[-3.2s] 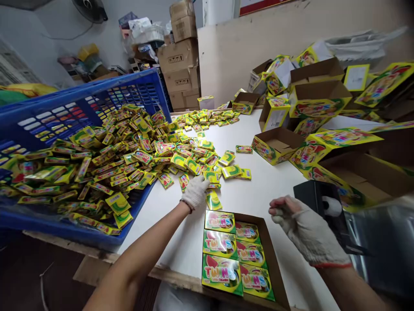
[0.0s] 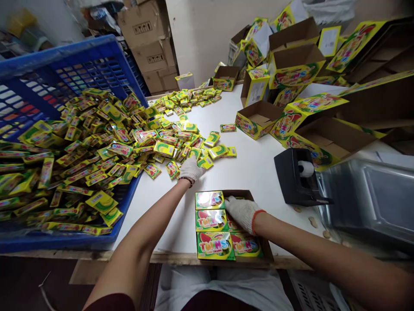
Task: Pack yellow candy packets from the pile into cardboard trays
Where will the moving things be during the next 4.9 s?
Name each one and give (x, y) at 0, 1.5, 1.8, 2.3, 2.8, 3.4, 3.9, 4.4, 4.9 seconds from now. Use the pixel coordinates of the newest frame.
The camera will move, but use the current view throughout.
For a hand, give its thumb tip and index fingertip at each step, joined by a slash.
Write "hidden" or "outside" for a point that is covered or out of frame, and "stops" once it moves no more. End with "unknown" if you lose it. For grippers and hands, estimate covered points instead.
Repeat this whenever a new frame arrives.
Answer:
yellow candy packet: (204, 162) (231, 203) (229, 201) (232, 202) (232, 202) (232, 202) (232, 202) hidden hidden
yellow candy packet: hidden (171, 170) (171, 170) (172, 169) (194, 181) (247, 242) stops
yellow candy packet: hidden (181, 176) (181, 176) (181, 176) (181, 176) (181, 176) (180, 174) (208, 188) (221, 214)
left hand: (204, 169)/(197, 162) (220, 208)/(216, 192) (221, 210)/(215, 192) (180, 169)/(169, 167) (195, 193)/(184, 175) (217, 229)/(219, 206) (190, 179)/(177, 171) (213, 190)/(205, 179) (211, 199)/(208, 204)
right hand: (236, 216)/(224, 203) (239, 201)/(236, 201) (236, 204)/(232, 202) (236, 204)/(227, 198) (233, 199)/(225, 191) (257, 230)/(249, 232) (245, 238)/(235, 231) (222, 206)/(214, 190) (236, 211)/(222, 200)

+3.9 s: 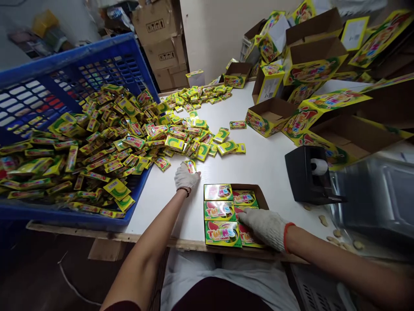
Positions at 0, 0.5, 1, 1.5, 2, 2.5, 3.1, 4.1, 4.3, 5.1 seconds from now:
yellow candy packet: (190, 167) (220, 176) (232, 200) (256, 212) (248, 214) stops
yellow candy packet: hidden (204, 152) (204, 152) (204, 152) (204, 149) (235, 156) (242, 195) stops
yellow candy packet: hidden hidden hidden hidden hidden hidden (190, 166) (236, 191) (269, 225) (252, 238)
yellow candy packet: hidden hidden hidden hidden hidden hidden hidden (168, 165) (168, 165) (206, 184)
left hand: (199, 172)/(187, 164) (225, 179)/(215, 171) (221, 188)/(218, 193) (227, 194)/(223, 179) (208, 160)/(203, 153) (225, 164)/(225, 162) (220, 202)/(221, 186) (222, 201)/(228, 179) (220, 195)/(213, 172) (207, 189)/(201, 182)
right hand: (252, 231)/(242, 224) (232, 196)/(225, 181) (246, 201)/(232, 191) (264, 206)/(257, 204) (251, 206)/(244, 206) (245, 171)/(241, 168) (249, 198)/(243, 191) (248, 186)/(239, 177) (273, 216)/(266, 217) (263, 234)/(253, 229)

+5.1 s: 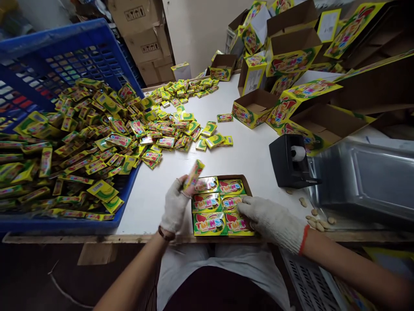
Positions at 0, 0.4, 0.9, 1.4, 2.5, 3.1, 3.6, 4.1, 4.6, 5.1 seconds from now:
yellow candy packet: (193, 178) (218, 190) (231, 176) hidden (233, 202) stops
yellow candy packet: hidden (150, 157) (150, 157) (153, 155) (227, 169) (228, 184) stops
yellow candy packet: hidden hidden hidden hidden (149, 161) (149, 161) (149, 161) (166, 163) (247, 216) (234, 223)
left hand: (194, 183)/(190, 177) (216, 201)/(204, 183) (228, 196)/(211, 176) (162, 159)/(152, 154) (221, 177)/(223, 168) (207, 183)/(210, 183) (185, 167)/(182, 159) (169, 172)/(167, 160) (220, 218)/(215, 186) (213, 207)/(211, 190)
right hand: (249, 220)/(241, 217) (247, 225)/(237, 217) (235, 183)/(226, 175) unknown

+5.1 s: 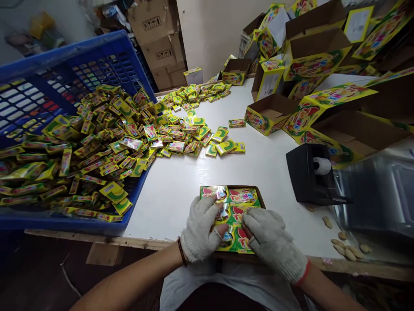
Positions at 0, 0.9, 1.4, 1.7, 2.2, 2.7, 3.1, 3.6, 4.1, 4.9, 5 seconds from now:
yellow candy packet: (246, 239) (256, 241) stops
yellow candy packet: (226, 148) (239, 189) (241, 215) (246, 215) stops
yellow candy packet: hidden hidden hidden (204, 146) (257, 179) (245, 189) (236, 195) stops
left hand: (223, 219)/(222, 200) (230, 182)/(231, 191) (195, 151)/(192, 146) (195, 145)/(196, 143) (245, 204)/(245, 186) (235, 183)/(238, 175) (224, 196)/(225, 189) (237, 219)/(230, 195) (244, 257)/(243, 224) (232, 252)/(241, 244) (240, 254)/(243, 243)
right hand: (249, 226)/(243, 226) (251, 187)/(247, 185) (245, 202)/(243, 210) (246, 200)/(242, 196) (258, 171)/(255, 158) (252, 181)/(246, 177) (240, 189)/(234, 188) (239, 191)/(236, 187) (239, 191)/(236, 186) (219, 190)/(220, 187) (218, 190)/(220, 189)

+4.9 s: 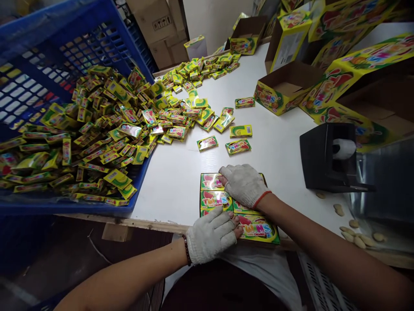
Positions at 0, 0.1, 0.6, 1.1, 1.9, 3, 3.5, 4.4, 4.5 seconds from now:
clear plastic lid: hidden hidden outside outside (322, 191) (239, 207) stops
left hand: (232, 238)/(241, 231) (238, 240)/(243, 229) (238, 224)/(246, 207) (237, 223)/(245, 207) (235, 179)/(209, 110) (243, 198)/(244, 182) (272, 216)/(271, 186) (263, 200)/(268, 179) (263, 200)/(268, 179)
right hand: (220, 177)/(222, 174) (219, 178)/(222, 176) (402, 172)/(400, 176) outside (343, 208)/(369, 216) (258, 175)/(252, 177) (279, 241)/(274, 217) (273, 222)/(272, 210) (274, 221)/(273, 209)

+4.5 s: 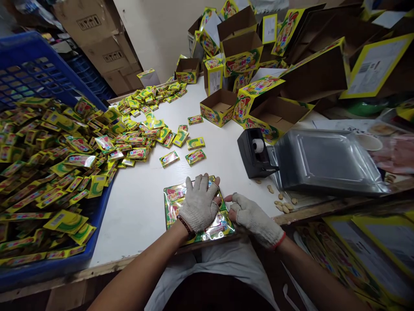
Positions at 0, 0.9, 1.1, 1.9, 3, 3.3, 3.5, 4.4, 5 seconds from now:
strip of clear tape: hidden hidden hidden hidden hidden (260, 164) (261, 172) (225, 197) hidden
left hand: (217, 197)/(218, 178) (214, 195)/(216, 180) (214, 195)/(216, 180) (223, 202)/(223, 185) (233, 215)/(223, 185) unknown
right hand: (225, 213)/(225, 202) (224, 208)/(222, 196) (226, 223)/(229, 209) (231, 221)/(234, 216) (260, 173)/(265, 168) (260, 164)/(259, 168) (261, 172)/(261, 176) (224, 204)/(233, 202) unknown

